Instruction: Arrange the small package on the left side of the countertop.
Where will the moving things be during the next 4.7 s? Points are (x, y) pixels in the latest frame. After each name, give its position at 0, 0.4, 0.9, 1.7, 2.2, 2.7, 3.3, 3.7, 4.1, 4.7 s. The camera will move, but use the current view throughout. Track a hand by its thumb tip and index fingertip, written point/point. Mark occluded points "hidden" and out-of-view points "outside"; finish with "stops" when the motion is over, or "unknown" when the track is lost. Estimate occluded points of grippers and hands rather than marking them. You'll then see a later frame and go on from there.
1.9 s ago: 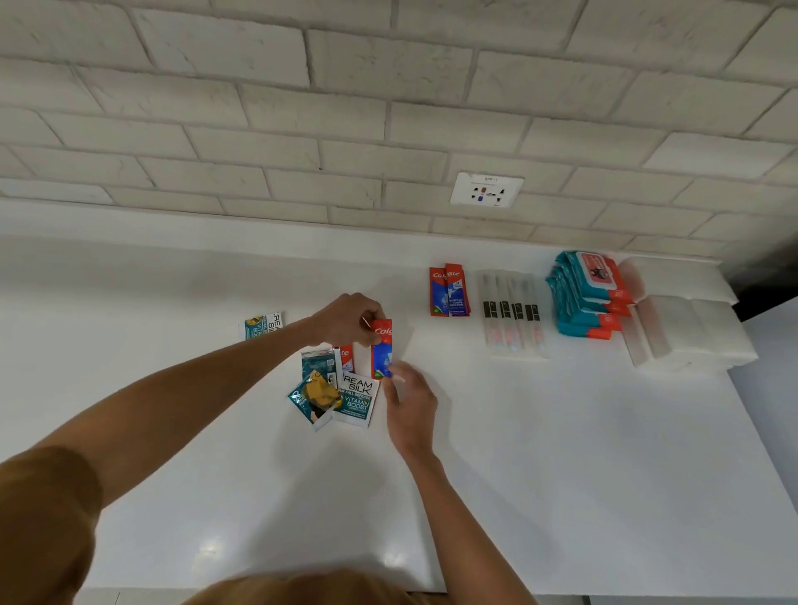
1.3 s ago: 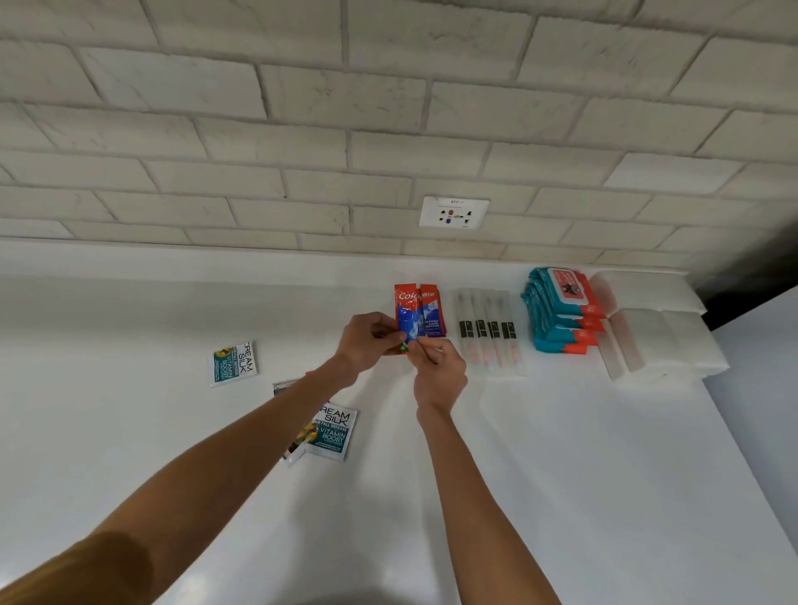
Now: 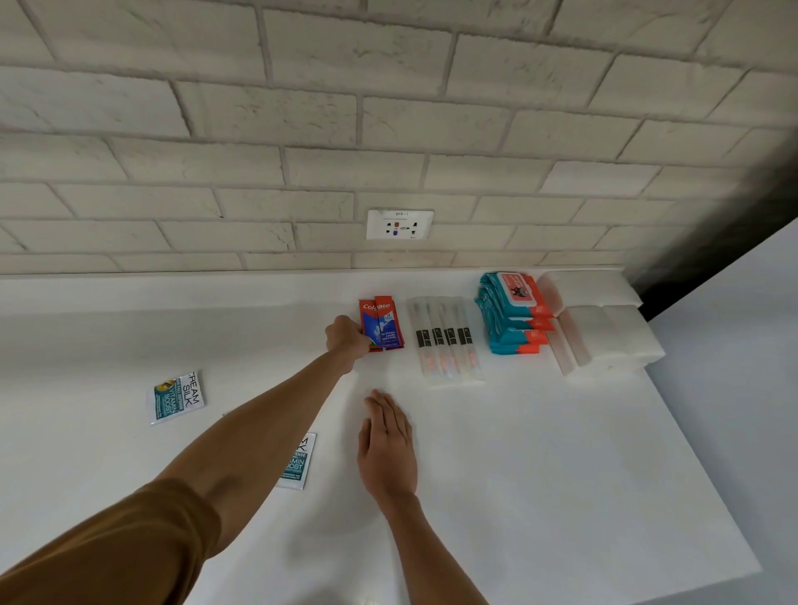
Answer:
red and blue Colgate sachet: (272, 417) (272, 417) (272, 417) (265, 425) (318, 393) (380, 351) (391, 322) stops
left hand: (372, 339)/(360, 337) (358, 337)/(347, 328) (275, 384)/(279, 384) (270, 427)/(267, 400) (313, 361)/(315, 358) (370, 345)/(355, 338) (382, 347)/(380, 333) (387, 345)/(386, 337) (370, 340)/(373, 335) (368, 334)/(356, 321)
right hand: (369, 422)/(372, 397) (368, 423)/(371, 398) (343, 439)/(360, 404) (343, 440)/(361, 405) (342, 406)/(341, 402) (392, 371)/(393, 366) (404, 344)/(399, 337) (407, 340)/(399, 336) (399, 336)/(400, 334) (387, 337)/(388, 333)

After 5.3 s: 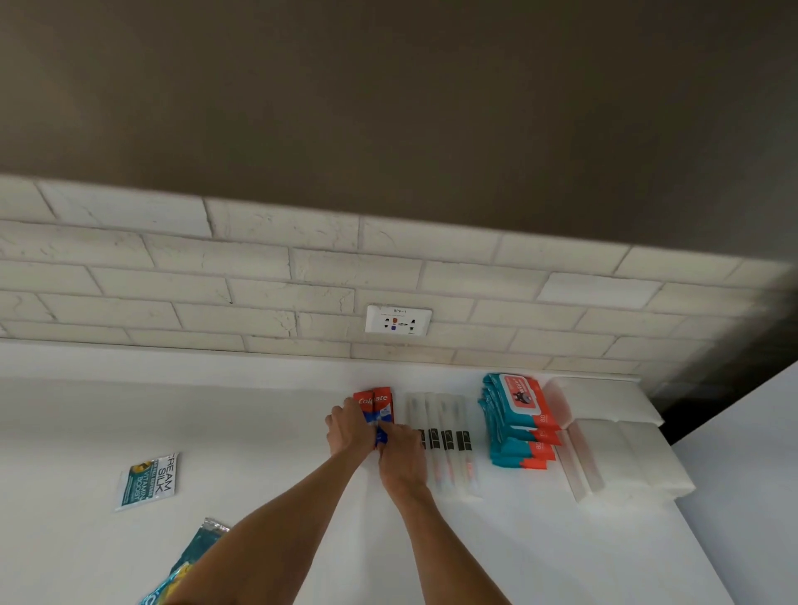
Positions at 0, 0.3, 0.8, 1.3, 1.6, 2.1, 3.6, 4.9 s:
white and teal Cream Silk sachet: (268, 582) (268, 582) (268, 582) (268, 582) (268, 582) (268, 582) (273, 551) (321, 410)
left hand: (368, 421)/(356, 411) (366, 419)/(360, 414) (363, 421)/(358, 421) (369, 415)/(360, 418) (365, 415)/(355, 410) (345, 430)/(341, 413) outside/(241, 601) (322, 447)/(330, 424)
right hand: (382, 430)/(378, 439) (388, 430)/(380, 443) (386, 432)/(386, 432) (389, 427)/(387, 429) (390, 424)/(386, 428) (370, 444)/(379, 427) outside/(285, 584) (304, 560)/(329, 517)

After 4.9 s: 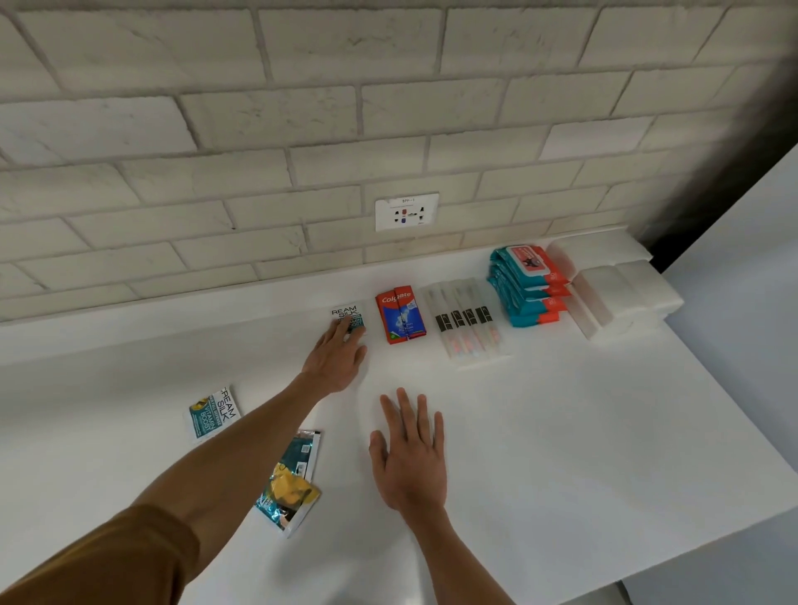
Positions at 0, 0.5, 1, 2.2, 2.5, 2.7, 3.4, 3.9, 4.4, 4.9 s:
teal and yellow shampoo sachet: (287, 498) (287, 498) (287, 498) (288, 475) (298, 406) (305, 390) (306, 387) (304, 337) (311, 321) (312, 319)
left hand: (361, 348)/(361, 329) (358, 341)/(359, 325) (347, 348)/(348, 333) (282, 482)/(279, 471) (291, 406)/(291, 395) (295, 389)/(295, 373) (302, 441)/(306, 425) (307, 380)/(303, 362) (311, 358)/(312, 343) (308, 353)/(311, 341)
right hand: (380, 434)/(389, 398) (380, 431)/(389, 397) (380, 433)/(389, 398) (378, 437)/(390, 401) (377, 436)/(390, 400) (377, 436)/(390, 400) (320, 437)/(320, 400) (315, 386)/(318, 358) (321, 359)/(322, 332) (326, 356)/(324, 331)

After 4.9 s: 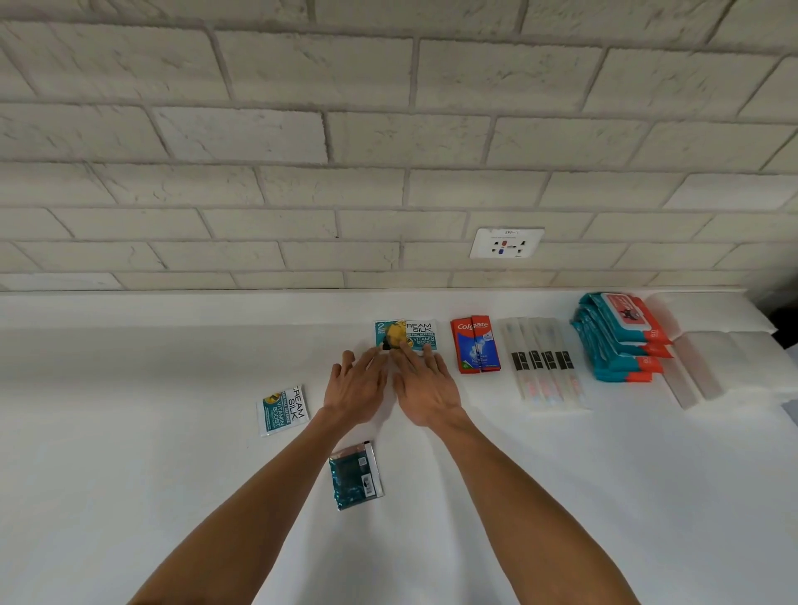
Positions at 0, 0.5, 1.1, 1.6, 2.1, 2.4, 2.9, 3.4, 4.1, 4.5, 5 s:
teal and yellow shampoo sachet: (355, 475) (355, 475) (351, 523) (376, 518) (389, 499) (383, 515) (386, 490) (398, 422) (388, 331) (389, 335) (393, 336)
left hand: (382, 369)/(384, 356) (362, 404)/(371, 395) (346, 531)/(346, 474) (357, 511)/(367, 501) (369, 496)/(368, 477) (371, 494)/(378, 481) (388, 468)/(380, 445) (387, 437)/(385, 431) (385, 341)/(379, 341) (386, 345)/(378, 346) (396, 354)/(377, 332)
right hand: (397, 374)/(397, 348) (382, 415)/(385, 397) (356, 527)/(365, 480) (403, 516)/(399, 507) (420, 506)/(413, 495) (413, 494)/(416, 477) (403, 497)/(405, 493) (412, 433)/(413, 428) (427, 432)/(433, 406) stops

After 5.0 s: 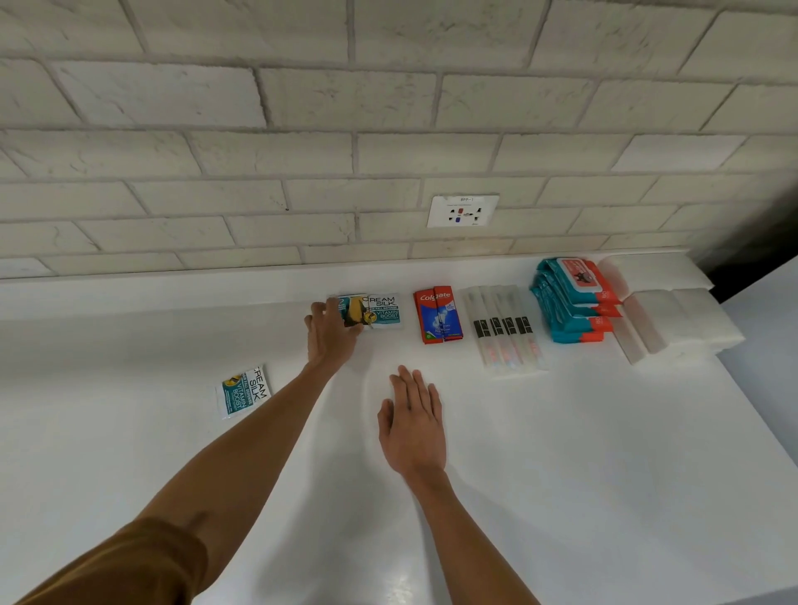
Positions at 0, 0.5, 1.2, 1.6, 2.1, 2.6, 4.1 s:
white and teal Cream Silk sachet: (244, 389) (244, 389) (247, 387) (249, 385) (309, 394) (360, 386) (380, 308)
left hand: (359, 328)/(339, 307) (358, 327)/(345, 308) (280, 377)/(282, 358) (251, 412)/(238, 371) (305, 390)/(299, 392) (357, 378)/(351, 384) (370, 343)/(358, 306)
right hand: (391, 401)/(397, 376) (389, 401)/(396, 377) (385, 408)/(397, 377) (385, 408)/(397, 377) (384, 417)/(389, 389) (374, 401)/(378, 398) (383, 329)/(383, 305)

